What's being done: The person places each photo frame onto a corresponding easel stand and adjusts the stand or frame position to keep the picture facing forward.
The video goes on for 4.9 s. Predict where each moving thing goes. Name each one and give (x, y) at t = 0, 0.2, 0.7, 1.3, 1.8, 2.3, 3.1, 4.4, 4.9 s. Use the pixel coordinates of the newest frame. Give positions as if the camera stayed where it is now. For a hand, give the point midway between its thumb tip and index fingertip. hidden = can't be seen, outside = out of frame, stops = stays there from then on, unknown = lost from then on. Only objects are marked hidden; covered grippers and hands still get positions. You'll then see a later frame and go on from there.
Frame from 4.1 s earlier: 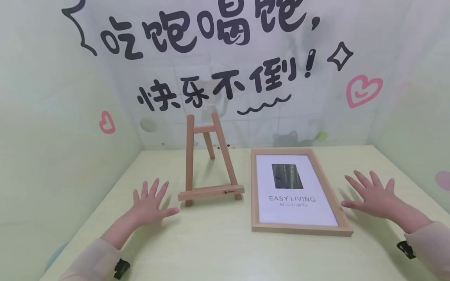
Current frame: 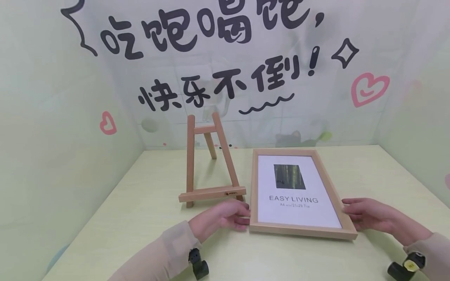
wooden photo frame: (295, 190) (295, 190) (295, 190) (296, 191) (296, 190) (296, 190) (294, 185) (294, 162) (291, 151)
left hand: (246, 211) (246, 212) (245, 213) (247, 214) (248, 213) (248, 212) (247, 211) (244, 201) (242, 193)
right hand: (337, 206) (336, 207) (340, 211) (342, 212) (342, 212) (342, 212) (342, 210) (335, 198) (329, 191)

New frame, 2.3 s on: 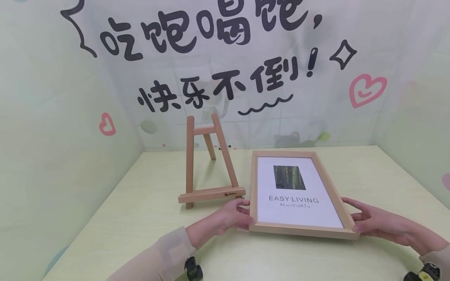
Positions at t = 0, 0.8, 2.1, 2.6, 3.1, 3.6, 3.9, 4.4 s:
wooden photo frame: (295, 190) (293, 185) (293, 163) (290, 152) (285, 142) (275, 136) (270, 134) (261, 133)
left hand: (247, 213) (247, 211) (244, 201) (241, 194) (236, 187) (229, 183) (224, 181) (216, 180)
right hand: (341, 212) (341, 210) (334, 198) (328, 191) (321, 181) (311, 175) (306, 173) (297, 172)

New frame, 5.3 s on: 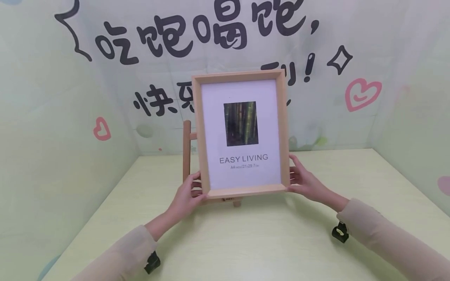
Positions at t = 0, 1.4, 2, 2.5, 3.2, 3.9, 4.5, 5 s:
wooden photo frame: (242, 135) (225, 137) (220, 138) (216, 137) (214, 137) (209, 138) (206, 138) (204, 139)
left hand: (199, 184) (184, 187) (179, 187) (176, 188) (174, 187) (170, 189) (167, 190) (165, 190)
right hand: (278, 171) (264, 172) (258, 172) (256, 171) (252, 170) (249, 172) (246, 173) (244, 173)

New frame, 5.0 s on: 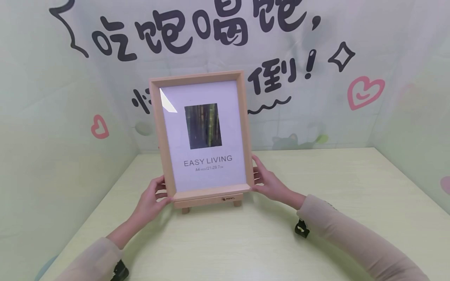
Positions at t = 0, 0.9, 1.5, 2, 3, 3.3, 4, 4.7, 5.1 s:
right hand: (243, 171) (243, 171) (245, 169) (243, 178) (238, 179) (238, 180) (241, 179) stops

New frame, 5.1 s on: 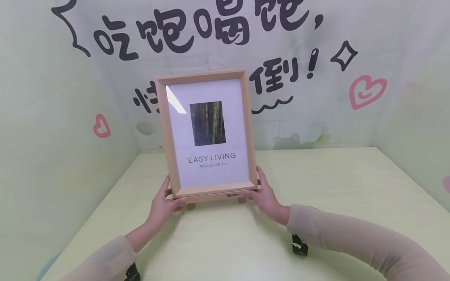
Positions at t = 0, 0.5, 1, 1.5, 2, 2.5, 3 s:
wooden photo frame: (208, 133) (214, 133) (222, 131) (231, 129) (238, 128) (245, 127) hidden
small wooden easel stand: (215, 197) (219, 197) (225, 194) (233, 192) (240, 190) (246, 189) hidden
left hand: (171, 185) (176, 183) (183, 182) (192, 179) (200, 176) (206, 176) unknown
right hand: (244, 177) (248, 178) (256, 177) (264, 176) (271, 175) (277, 174) unknown

